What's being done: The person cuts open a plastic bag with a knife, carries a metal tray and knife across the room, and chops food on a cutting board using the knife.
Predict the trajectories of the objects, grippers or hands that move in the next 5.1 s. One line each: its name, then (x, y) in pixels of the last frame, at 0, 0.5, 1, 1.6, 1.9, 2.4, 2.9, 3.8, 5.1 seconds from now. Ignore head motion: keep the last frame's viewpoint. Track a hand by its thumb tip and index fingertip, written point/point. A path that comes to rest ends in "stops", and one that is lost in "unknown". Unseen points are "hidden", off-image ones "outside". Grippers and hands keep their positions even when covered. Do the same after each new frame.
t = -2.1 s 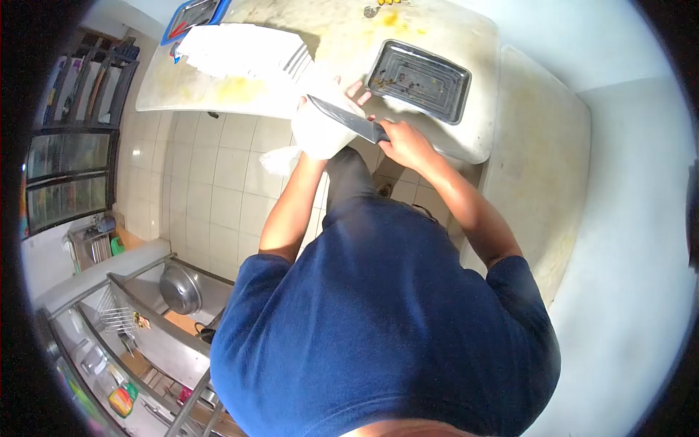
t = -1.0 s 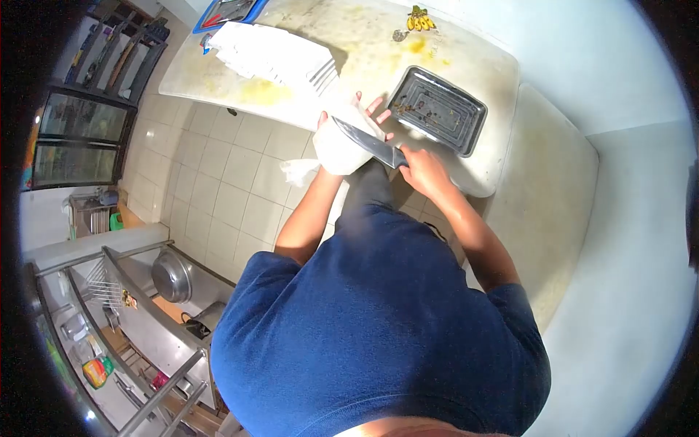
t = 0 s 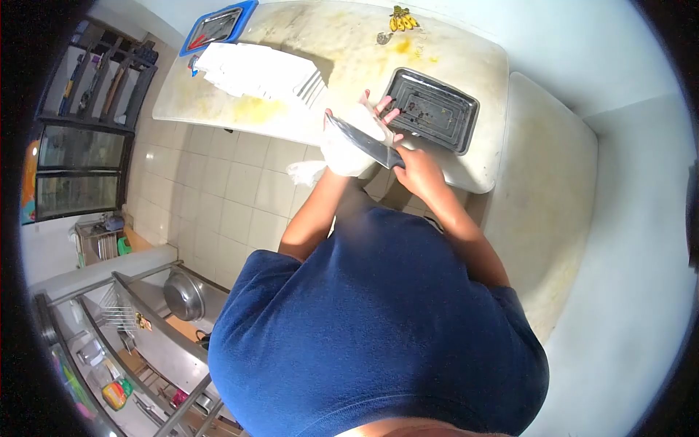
kitchen knife with black handle: (374, 146) (408, 154) (416, 143) (432, 119) (436, 107) (469, 112) (493, 99) (523, 118) (484, 72)
clear plastic bag with white block of tofu: (349, 147) (349, 144) (364, 137) (391, 117) (399, 118) (429, 116) (445, 109) (456, 88) (473, 59)
left hand: (323, 110)/(369, 91) (319, 113)/(363, 92) (346, 107)/(380, 98) (389, 94)/(409, 103) (396, 96)/(413, 106) (428, 101)/(441, 116) (437, 94)/(449, 111) (455, 85)/(461, 92) (463, 38)/(484, 58)
right hand: (396, 168)/(400, 156) (425, 181)/(429, 171) (418, 172)/(426, 172) (423, 140)/(430, 147) (407, 129)/(426, 133) (433, 120)/(451, 119) (460, 108)/(466, 109) (489, 105)/(492, 106) (470, 92)/(478, 101)

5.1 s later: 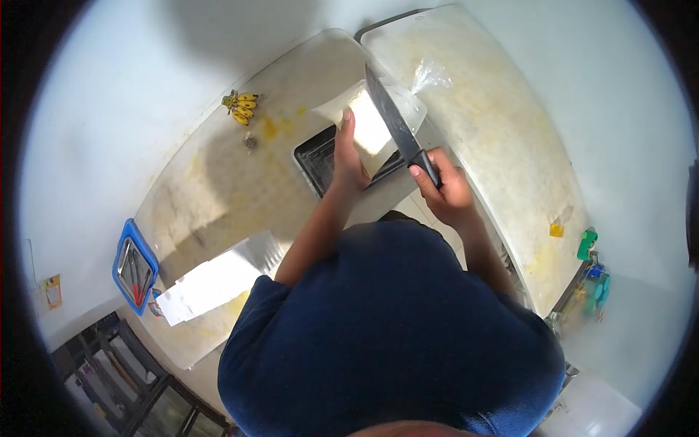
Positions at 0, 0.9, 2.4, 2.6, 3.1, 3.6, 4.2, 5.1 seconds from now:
kitchen knife with black handle: (401, 131) (391, 132) (378, 121) (375, 121) (388, 118) (442, 95) (454, 98) (432, 72)
clear plastic bag with white block of tofu: (374, 121) (374, 118) (363, 110) (364, 110) (365, 114) (366, 113) (361, 120) (375, 135)
left hand: (345, 112)/(376, 104) (340, 108)/(376, 98) (325, 103)/(363, 89) (325, 103)/(363, 89) (328, 106)/(363, 92) (346, 107)/(366, 92) (319, 116)/(359, 94) (338, 130)/(375, 117)
right hand: (414, 171)/(424, 167) (407, 164)/(413, 156) (397, 154)/(401, 146) (395, 154)/(398, 143) (403, 153)/(409, 144) (442, 138)/(442, 141) (451, 143)/(448, 142) (400, 132)/(413, 112)

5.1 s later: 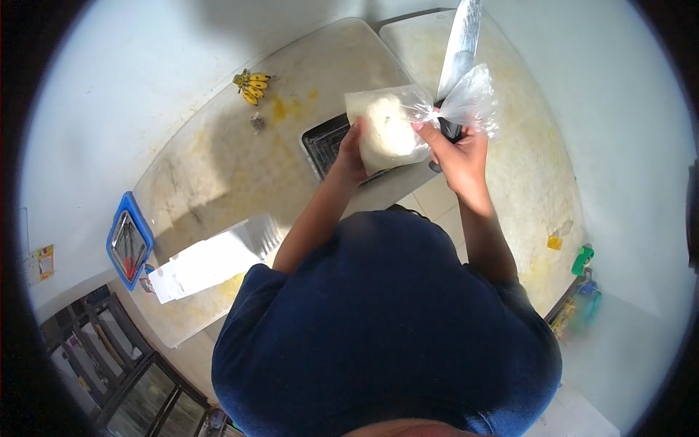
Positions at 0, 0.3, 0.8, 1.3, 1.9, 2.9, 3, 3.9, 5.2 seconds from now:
kitchen knife with black handle: (455, 71) (431, 62) (386, 66) (400, 70) (438, 105) (404, 126) (401, 127) (415, 117) (401, 117)
clear plastic bag with white block of tofu: (390, 127) (386, 125) (375, 130) (378, 139) (361, 114) (344, 88) (344, 88) (354, 106) (351, 107)
left hand: (353, 118)/(390, 110) (347, 113)/(391, 106) (378, 149)/(380, 109) (362, 122)/(378, 105) (325, 100)/(354, 86) (304, 80)/(327, 57) (305, 81)/(327, 58) (288, 104)/(331, 68) (303, 115)/(325, 72)
right hand: (417, 127)/(432, 108) (402, 112)/(415, 94) (374, 120)/(384, 101) (390, 116)/(393, 98) (422, 140)/(427, 138) (407, 164)/(415, 163) (407, 163)/(413, 165) (426, 154)/(433, 162) (422, 169)/(417, 122)

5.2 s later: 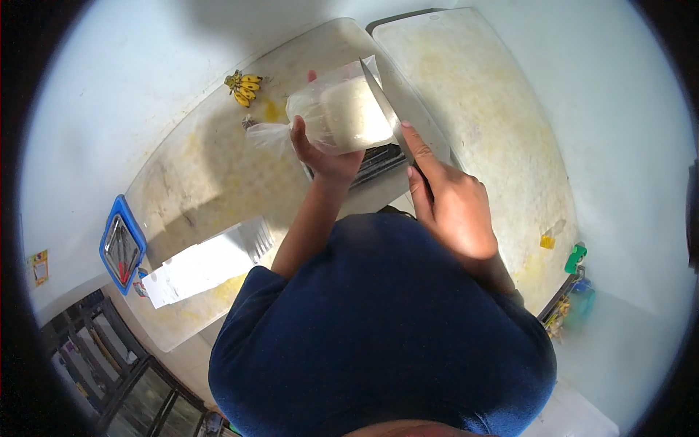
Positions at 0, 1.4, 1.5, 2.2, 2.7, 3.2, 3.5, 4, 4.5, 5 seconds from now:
kitchen knife with black handle: (395, 122) (402, 127) (394, 132) (435, 128) (427, 125) (398, 145) (397, 142) (388, 139) (387, 129) (397, 139)
clear plastic bag with white block of tofu: (344, 111) (343, 110) (339, 109) (343, 110) (341, 113) (335, 114) (331, 104) (316, 95) (320, 111) (321, 112)
left hand: (295, 120)/(318, 75) (299, 115)/(315, 73) (298, 114)/(315, 71) (299, 115)/(320, 70) (311, 103)/(336, 77) (333, 113)/(329, 97) (337, 98)/(335, 80) (312, 91)/(323, 71) (317, 136)/(305, 104) (317, 183)/(296, 165)
right hand: (416, 175)/(411, 128) (427, 175)/(418, 127) (422, 181)/(409, 134) (446, 166)/(450, 122) (430, 150)/(434, 126) (401, 153)/(399, 144) (401, 150)/(398, 144) (391, 146)/(391, 141) (390, 149)/(397, 142) (404, 156)/(409, 146)

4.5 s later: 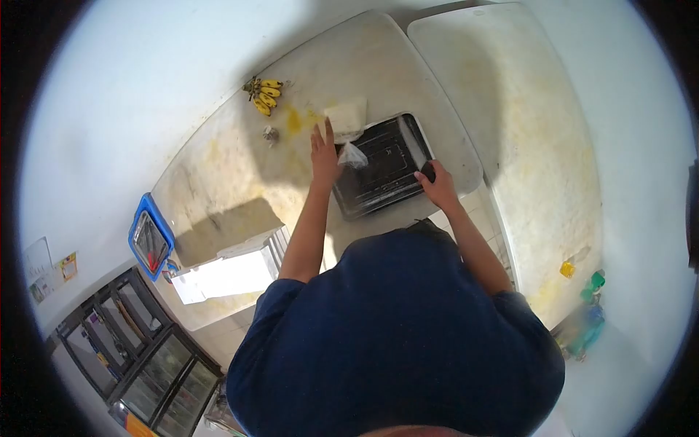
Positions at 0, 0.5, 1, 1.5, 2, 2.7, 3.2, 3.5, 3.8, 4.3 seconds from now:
kitchen knife with black handle: (416, 151) (427, 159) (422, 187) (411, 206) (411, 211) (410, 213) (429, 209) (427, 211) (431, 208) (428, 205)
dark rectangular metal tray: (379, 166) (379, 169) (381, 190) (374, 203) (373, 202) (373, 203) (390, 198) (406, 197) (407, 192) (406, 189)
left hand: (342, 151)/(327, 120) (340, 199)/(319, 181) (337, 210)/(324, 190) (330, 211)/(318, 195) (328, 202)/(319, 187) (328, 201)/(319, 188) (342, 204)/(335, 188) (358, 209)/(347, 192) (361, 212)/(351, 195) (363, 214)/(350, 197)
right hand: (418, 174)/(426, 164) (432, 178)/(439, 167) (436, 210)/(441, 202) (426, 225)/(430, 219) (426, 229)/(426, 220) (421, 230)/(422, 217) (432, 229)/(436, 215) (429, 231)/(434, 213) (430, 228)/(435, 209) (429, 226)/(434, 206)

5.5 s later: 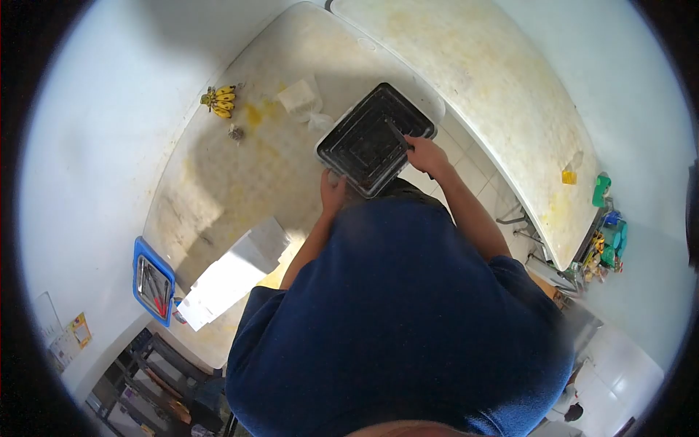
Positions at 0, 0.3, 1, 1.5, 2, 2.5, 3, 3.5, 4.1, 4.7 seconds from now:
kitchen knife with black handle: (402, 139) (402, 142) (404, 141) (404, 143) (402, 138) (401, 140) (400, 134) (398, 135) (395, 138) (415, 147)
right hand: (413, 151)/(405, 137) (410, 153)/(404, 141) (412, 153)/(407, 137) (414, 152)/(404, 144) (411, 153)/(403, 140) (411, 151)/(403, 137) (409, 147)/(403, 133) (405, 145)/(398, 136) (404, 147)/(397, 132) (433, 165)/(423, 157)

